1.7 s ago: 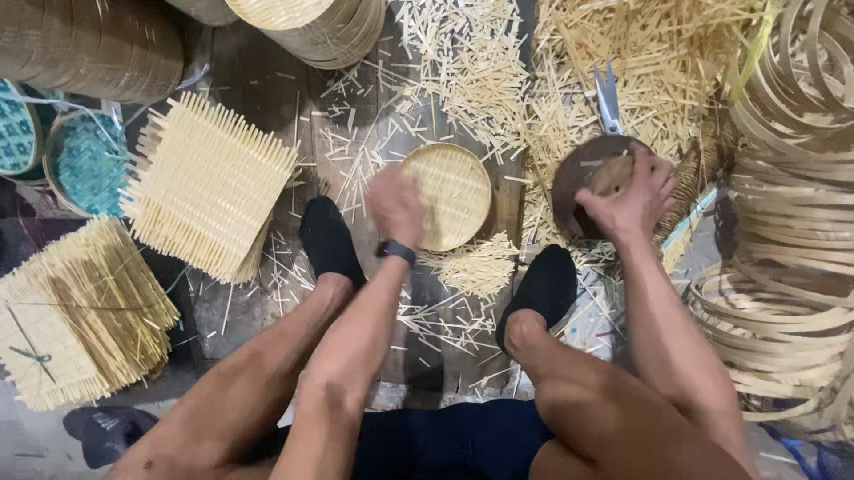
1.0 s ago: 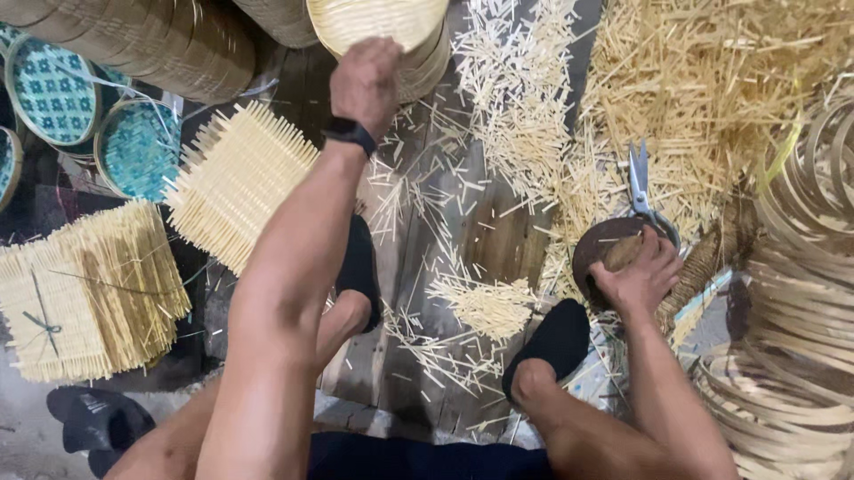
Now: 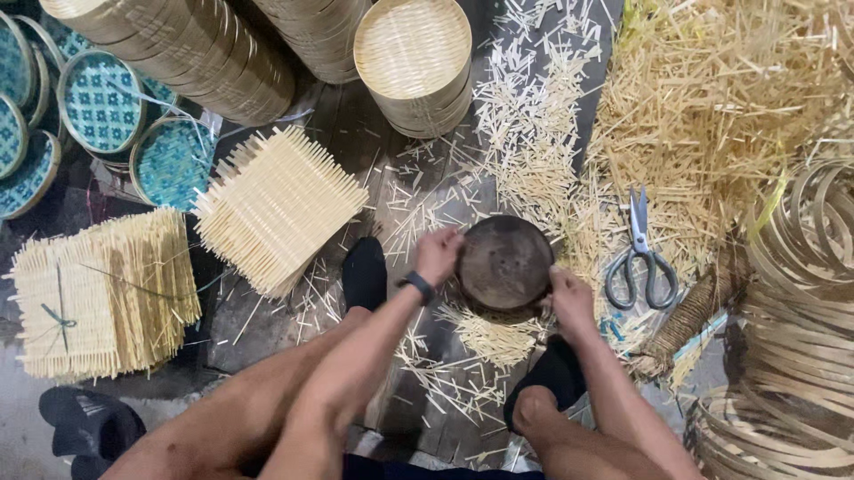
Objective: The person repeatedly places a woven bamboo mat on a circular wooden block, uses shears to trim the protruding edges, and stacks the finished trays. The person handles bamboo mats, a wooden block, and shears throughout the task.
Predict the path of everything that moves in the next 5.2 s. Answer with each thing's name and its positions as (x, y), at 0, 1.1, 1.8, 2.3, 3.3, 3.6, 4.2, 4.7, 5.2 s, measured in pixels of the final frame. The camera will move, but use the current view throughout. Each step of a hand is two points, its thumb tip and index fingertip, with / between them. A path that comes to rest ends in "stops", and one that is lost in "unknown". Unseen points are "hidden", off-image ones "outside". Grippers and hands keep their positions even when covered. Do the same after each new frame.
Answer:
woven bamboo mat: (280, 207) (503, 246) (513, 268) stops
bamboo hoop: hidden hidden hidden outside (544, 294) (519, 279) (504, 264) stops
left hand: (460, 236)/(454, 225) (483, 299)/(500, 285) (461, 270)/(457, 256) (411, 239)/(401, 226) (499, 222)/(483, 246) (474, 213)/(480, 231) (456, 254)/(455, 242) stops
right hand: (557, 267)/(544, 272) (595, 272)/(569, 268) (544, 288)/(557, 281) (850, 279)/(853, 279) (622, 241)/(646, 283) (595, 264)/(583, 267) (554, 275)/(562, 270) (550, 261)/(556, 258) (554, 266)/(560, 263)

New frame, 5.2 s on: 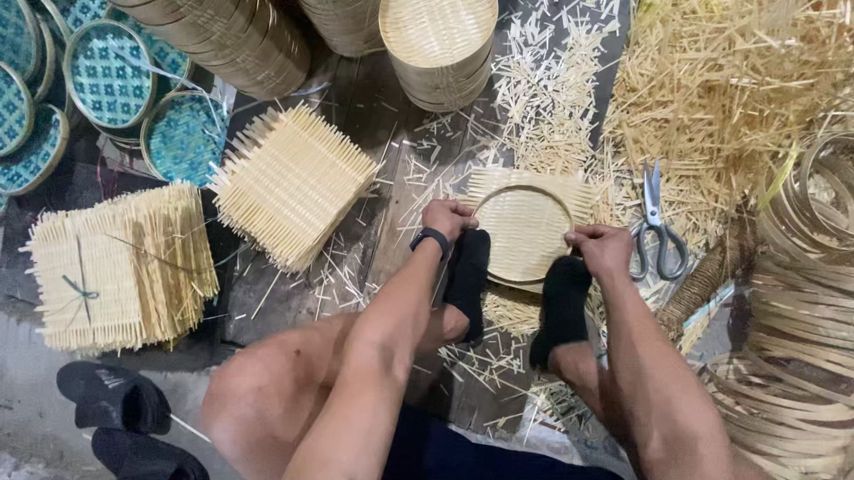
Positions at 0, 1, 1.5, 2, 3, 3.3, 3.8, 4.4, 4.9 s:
circular wooden block: hidden hidden hidden (518, 262) (533, 250) (529, 250) stops
woven bamboo mat: (524, 227) (532, 238) (524, 249) (527, 299) (537, 245) (533, 245) (537, 245) (534, 249) (530, 247)
bamboo hoop: (522, 235) (526, 248) (521, 252) (517, 265) (533, 250) (529, 250) stops
metal shears: (654, 225) (654, 225) (654, 225) (654, 225) (586, 253) (601, 252) (589, 242) (593, 250) (581, 239)
left hand: (474, 227)/(469, 218) (523, 201)/(523, 200) (529, 203)/(519, 205) (479, 292)/(505, 275) (546, 277)/(522, 225) (530, 283)/(530, 227) (538, 281)/(533, 223) (532, 290)/(543, 230) (540, 287)/(520, 227)
right hand: (570, 236)/(575, 234) (502, 263)/(513, 230) (557, 194)/(548, 210) (663, 309)/(668, 309) (588, 277)/(620, 264) (599, 273)/(625, 261) (595, 268)/(625, 255) (599, 268)/(624, 258) (591, 263)/(621, 246)

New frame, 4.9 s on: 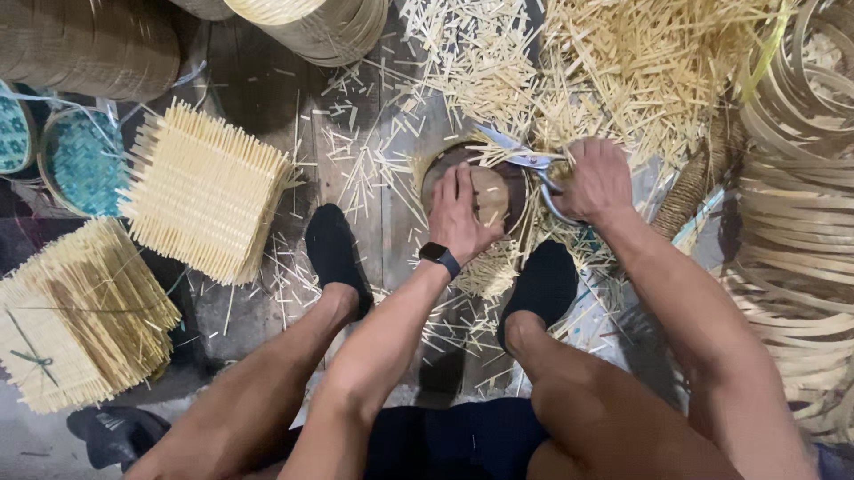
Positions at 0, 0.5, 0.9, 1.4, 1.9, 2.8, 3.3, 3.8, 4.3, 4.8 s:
circular wooden block: (474, 191) (473, 199) (474, 196) (479, 203) (474, 199) (492, 209) (490, 197) (514, 200) (618, 187) (624, 184)
woven bamboo mat: (471, 189) (472, 195) (474, 195) (479, 201) hidden hidden hidden (502, 187) (463, 191) (484, 114)
bamboo hoop: (474, 191) (473, 199) (474, 196) (479, 203) (474, 199) (492, 209) (491, 197) (505, 190) (463, 191) (484, 114)
metal shears: (536, 161) (551, 168) (552, 167) (548, 165) (649, 137) (618, 118) stops
left hand: (498, 226)/(461, 164) (490, 236)/(479, 166) (493, 231)/(466, 162) (475, 241)/(493, 174) (456, 154)/(443, 141) (446, 204)/(439, 196) (461, 231)/(467, 233) (489, 220)/(478, 183) (423, 171)/(410, 160) (448, 183)/(472, 163)
right hand: (556, 185)/(587, 158) (559, 194)/(591, 183) (561, 192)/(591, 178) (571, 193)/(589, 162) (612, 187)/(675, 164) (540, 215)/(537, 219) (527, 226)/(526, 229) (503, 221)/(543, 184) (590, 208)/(659, 156) (588, 201)/(655, 152)

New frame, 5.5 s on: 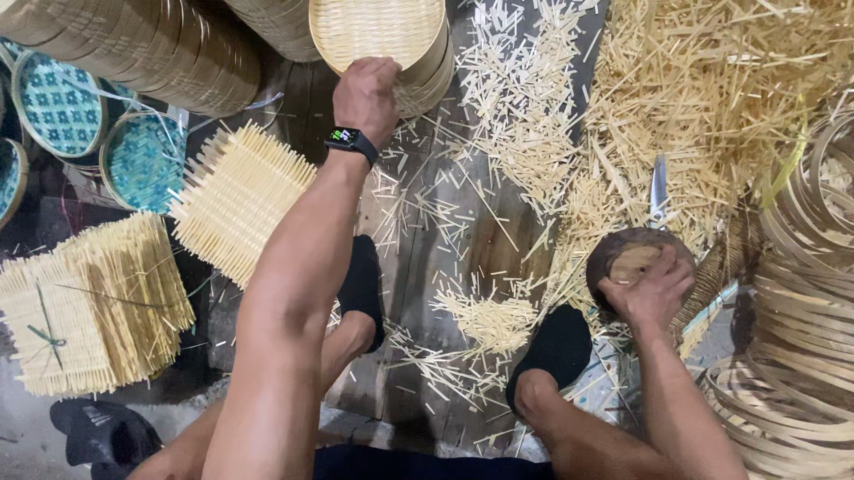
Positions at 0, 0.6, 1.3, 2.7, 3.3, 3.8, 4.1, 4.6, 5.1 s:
circular wooden block: (638, 273) (555, 242) (494, 230) (494, 230) (494, 230) (494, 230) (494, 230) hidden hidden
woven bamboo mat: (378, 19) (380, 16) (381, 13) (380, 1) (375, 0) (390, 31) stops
bamboo hoop: (378, 19) (380, 16) (381, 13) (380, 1) (375, 0) (390, 31) stops
woven bamboo mat: (244, 200) (244, 200) (244, 200) (244, 200) (244, 200) (252, 197) (247, 191) (505, 238) (500, 250)
left hand: (385, 82)/(399, 67) (496, 212)/(487, 209) (376, 68)/(388, 62) (385, 72)/(399, 59) (387, 67)/(384, 37) (303, 216)/(285, 201) (288, 180)/(287, 180) (495, 294)/(496, 273) (450, 241)/(443, 231)
right hand: (602, 285)/(670, 248) (617, 239)/(589, 227) (549, 278)/(540, 285) (544, 278)/(536, 284) (545, 275)/(537, 284) (541, 272)/(533, 281) (548, 267)/(538, 275) (556, 258)/(560, 250) (552, 261)/(560, 253)

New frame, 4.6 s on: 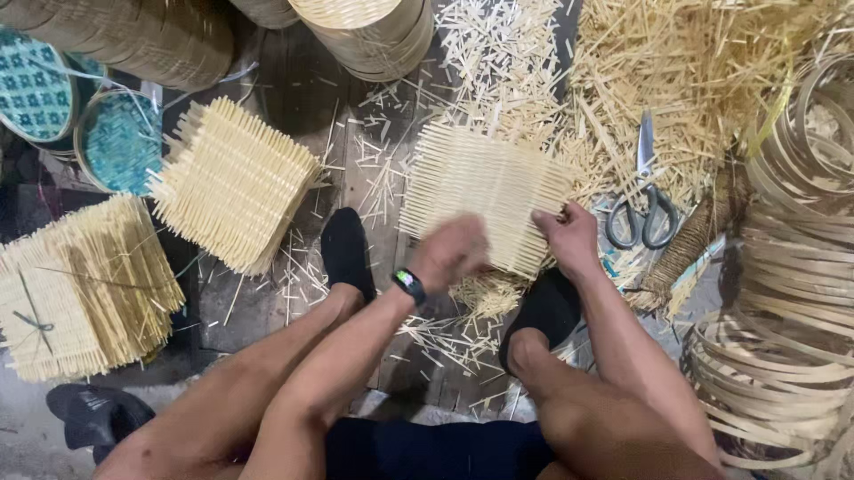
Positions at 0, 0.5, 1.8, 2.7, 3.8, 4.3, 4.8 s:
bamboo hoop: hidden hidden outside outside (611, 233) (559, 236) (555, 226)
left hand: (479, 254)/(479, 232) (430, 207)/(423, 198) (472, 271)/(472, 273) (513, 296)/(512, 290) (485, 189)/(506, 183) (483, 167)/(470, 201) (473, 169)/(470, 198)
right hand: (538, 214)/(541, 206) (534, 216)/(541, 209) (812, 156)/outside (836, 382)/(849, 385) (723, 194)/(708, 175) (642, 162)/(681, 213) (651, 155)/(674, 208)

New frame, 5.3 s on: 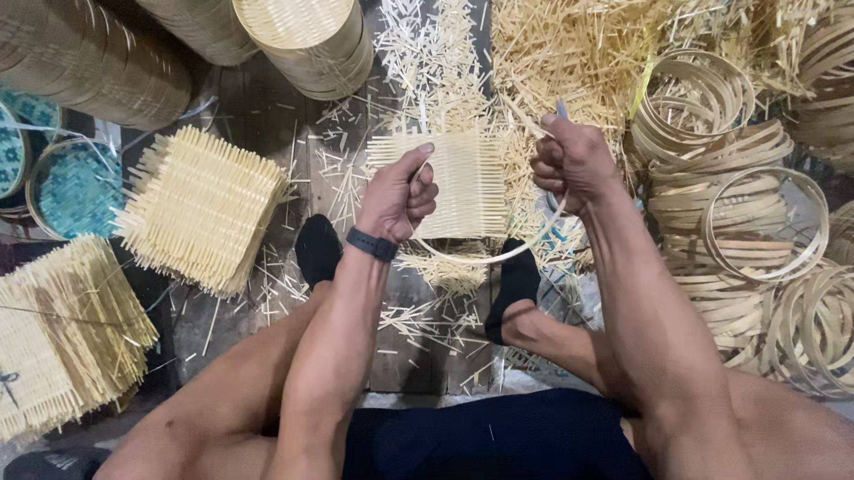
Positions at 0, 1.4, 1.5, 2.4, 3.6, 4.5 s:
bamboo hoop: (487, 185) (459, 191) (464, 188) (444, 201) stops
left hand: (425, 146)/(422, 176) (405, 135)/(395, 165) (404, 137)/(388, 165) (397, 206)/(393, 190) (393, 204)/(389, 196) (437, 159)/(438, 158)
right hand: (543, 123)/(566, 154) (534, 142)/(530, 183) (531, 140)/(542, 183) (490, 193)/(495, 189) (487, 204)/(493, 199) (433, 207)/(435, 180)

